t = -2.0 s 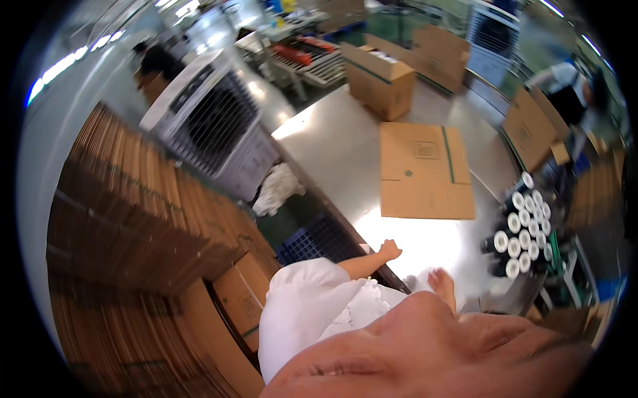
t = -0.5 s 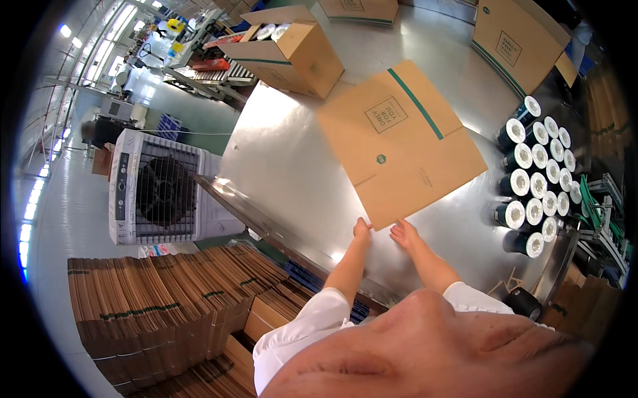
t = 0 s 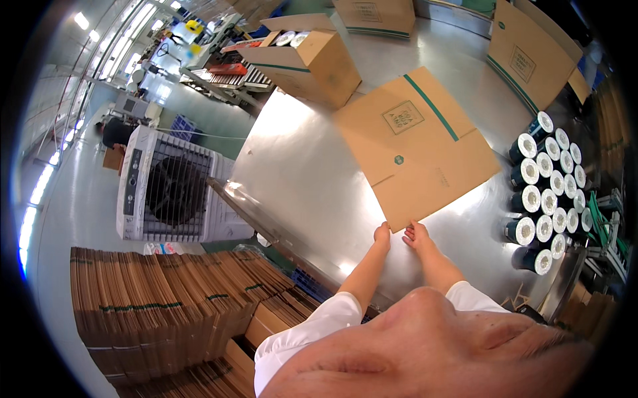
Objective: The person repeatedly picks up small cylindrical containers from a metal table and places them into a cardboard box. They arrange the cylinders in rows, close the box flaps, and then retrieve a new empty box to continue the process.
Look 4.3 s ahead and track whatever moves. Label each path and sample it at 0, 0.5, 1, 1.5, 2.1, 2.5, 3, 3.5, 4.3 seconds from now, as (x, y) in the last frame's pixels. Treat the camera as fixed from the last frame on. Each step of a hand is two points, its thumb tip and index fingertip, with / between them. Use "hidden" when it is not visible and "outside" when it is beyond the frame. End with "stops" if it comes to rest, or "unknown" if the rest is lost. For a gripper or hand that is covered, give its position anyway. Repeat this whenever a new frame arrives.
cardboard box with green stripe: (416, 147) (428, 176) (439, 257) (475, 360) (466, 351) (462, 351) (463, 327) (476, 305) (425, 292)
left hand: (388, 221)/(391, 225) (400, 241)/(404, 238) (378, 288)/(356, 270) (393, 289)/(401, 275) (418, 267)/(402, 237) (408, 279)/(380, 268) (445, 344)/(415, 328) (536, 293)/(541, 278) (404, 232)/(402, 217)
right hand: (410, 219)/(407, 222) (487, 194)/(480, 188) (493, 299)/(498, 288) (533, 368)/(556, 369) (498, 377)/(500, 375) (475, 372)/(473, 379) (527, 301)/(520, 301) (520, 316)/(544, 295) (470, 300)/(477, 293)

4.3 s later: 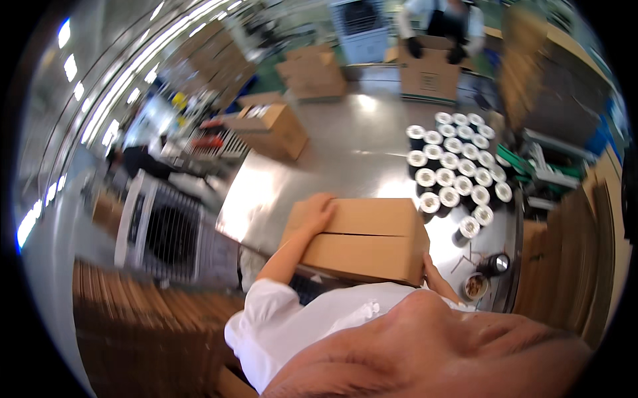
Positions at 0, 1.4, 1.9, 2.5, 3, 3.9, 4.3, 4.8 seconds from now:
cardboard box with green stripe: (359, 239) (411, 260) (425, 262) (404, 261) (396, 262) (412, 264) (392, 236) (392, 236)
pair of blue cylinders with white lids: hidden hidden hidden hidden hidden (427, 202) (427, 202) (404, 209)
left hand: (334, 205)/(332, 199) (345, 233)/(342, 230) (356, 239)/(346, 235) (351, 229)/(342, 219) (357, 206)/(354, 207) (396, 227)/(390, 224) (411, 221)/(421, 215) (403, 216)/(408, 213)
right hand: (420, 262)/(428, 260) (465, 263)/(488, 238) (484, 271)/(495, 263) (455, 265)/(462, 249) (469, 225)/(466, 224) (456, 240)/(455, 240) (465, 242)/(482, 239) (474, 236)/(488, 233)

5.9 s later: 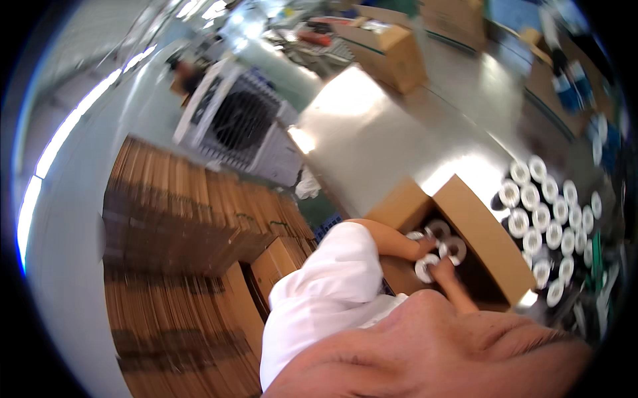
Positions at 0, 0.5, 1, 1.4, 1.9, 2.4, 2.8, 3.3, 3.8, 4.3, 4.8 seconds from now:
pair of blue cylinders with white lids: hidden (518, 207) (513, 209) (490, 269) (460, 273) (442, 275) (449, 274) (458, 279) stops
pair of blue cylinders with white lids: hidden (516, 260) (512, 264) (530, 277) (455, 279) (456, 293) (470, 294) (466, 298) stops
pair of blue cylinders with white lids: hidden hidden hidden hidden hidden (531, 228) (531, 228) (531, 226) (514, 222) (421, 264) (410, 231)
pair of blue cylinders with white lids: hidden hidden hidden hidden hidden (548, 278) (548, 278) (542, 277) (515, 281) (508, 301) (428, 254)
left hand: (429, 252)/(430, 245) (488, 230)/(493, 218) (515, 220)/(510, 206) (491, 251)/(490, 257) (445, 293)/(451, 288) (434, 278)/(442, 275) (451, 292)/(454, 288) (530, 239)/(535, 230) (517, 233)/(517, 222) (416, 247)/(418, 240) (413, 244)/(417, 240)
right hand: (429, 265)/(442, 248) (425, 264)/(420, 256) (503, 258)/(520, 269) (531, 285)/(545, 281) (445, 324)/(456, 296) (452, 301)/(454, 299) (447, 299)/(452, 298) (533, 278)/(552, 275) (507, 282)/(522, 280) (483, 332)/(510, 317) (422, 262)/(425, 249)

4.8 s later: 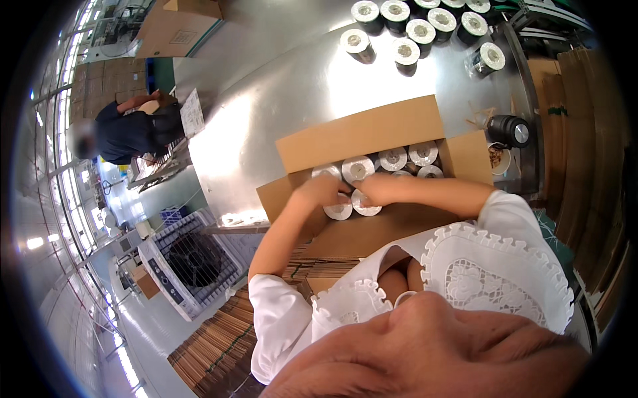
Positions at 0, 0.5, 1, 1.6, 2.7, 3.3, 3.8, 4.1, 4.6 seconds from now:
pair of blue cylinders with white lids: (381, 49) (381, 49) (374, 53) (387, 62) (389, 183) (395, 171) hidden hidden hidden
pair of blue cylinders with white lids: hidden (487, 53) (460, 50) (446, 93) (426, 195) (429, 172) stops
pair of blue cylinders with white lids: hidden hidden hidden hidden hidden (424, 29) (411, 45) (403, 56) (308, 184)
pair of blue cylinders with white lids: hidden hidden hidden hidden hidden (465, 21) (451, 38) (446, 38) (466, 97)
left hand: (344, 198)/(344, 190) (398, 63)/(379, 41) (394, 54)/(373, 43) (398, 66)/(388, 57) (395, 187)/(397, 174) (392, 71)/(399, 64) (406, 54)/(415, 51) (401, 68)/(401, 57) (294, 183)/(302, 174)
right hand: (367, 196)/(357, 185) (497, 67)/(512, 62) (459, 63)/(470, 44) (448, 104)/(451, 84) (435, 209)/(422, 185) (473, 48)/(476, 26) (457, 45)/(450, 22) (444, 48)/(444, 27) (463, 104)/(467, 79)

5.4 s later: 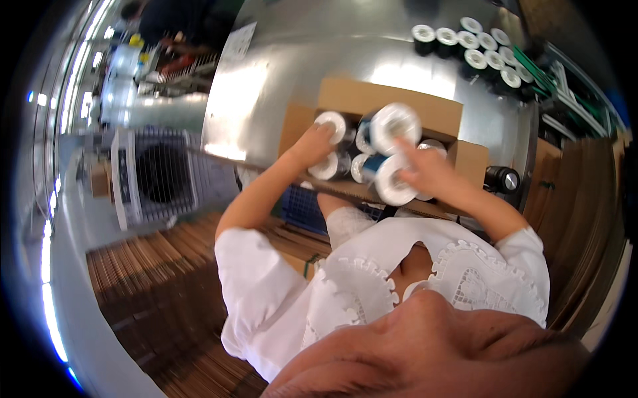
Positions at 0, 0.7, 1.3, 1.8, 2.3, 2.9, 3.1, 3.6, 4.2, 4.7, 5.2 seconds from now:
pair of blue cylinders with white lids: (391, 154) (360, 150) (360, 150) (360, 150) (360, 150) (360, 150) (360, 150) (360, 150) (360, 150) hidden hidden
pair of blue cylinders with white lids: hidden (439, 41) (439, 41) (439, 41) (437, 50) (397, 66) (418, 157) (391, 155) (397, 144) hidden hidden
pair of blue cylinders with white lids: hidden (490, 77) (469, 88) (465, 87) (466, 90) (467, 92) (478, 76) (420, 157) (431, 153) hidden hidden
left hand: (326, 155)/(334, 149) (366, 154)/(377, 130) (376, 145)/(385, 126) (414, 48)/(420, 43) (439, 57)/(430, 49) (381, 60)/(385, 61) (388, 142)/(391, 133) (393, 162)/(396, 158) (311, 137)/(281, 119) (357, 120)/(351, 119) (386, 95)/(382, 87)
right hand: (406, 171)/(403, 136) (476, 79)/(479, 70) (470, 98)/(476, 76) (463, 95)/(471, 79) (465, 97)/(471, 83) (468, 101)/(477, 84) (484, 97)/(495, 74) (422, 172)/(430, 142) (466, 147)/(485, 139) (431, 121)/(428, 132) (434, 157)/(446, 149)

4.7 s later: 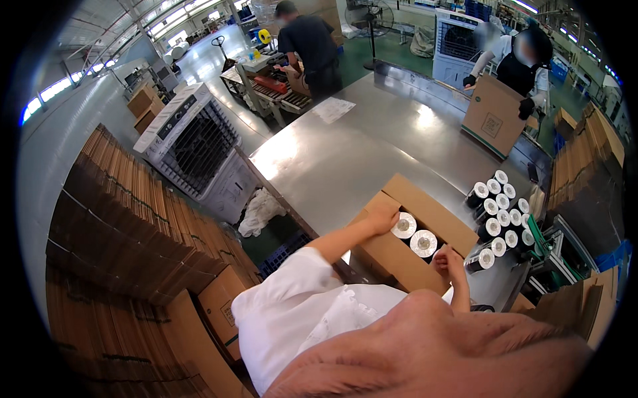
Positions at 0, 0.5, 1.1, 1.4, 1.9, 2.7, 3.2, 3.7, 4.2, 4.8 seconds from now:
cardboard box with green stripe: (412, 239) (415, 244) (368, 210) (344, 175) (320, 106) stops
cardboard box with green stripe: hidden hidden hidden hidden hidden hidden (568, 319) (455, 232) (410, 258) (422, 269)
left hand: (403, 220)/(398, 218) (434, 214)/(434, 207) (387, 263)/(390, 236) (357, 200)/(359, 182) (401, 243)/(407, 232) (371, 274)/(373, 265) (446, 273)/(460, 243) (385, 230)/(383, 225) (359, 213)/(348, 189) (359, 219)/(365, 220)
right hand: (452, 248)/(445, 256) (438, 278)/(447, 278) (393, 263)/(387, 264) (397, 286)/(396, 284) (495, 265)/(500, 261) (587, 323)/(598, 308) (534, 324)/(550, 306) (460, 270)/(468, 257) (453, 274)/(464, 272) (454, 276)/(464, 273)

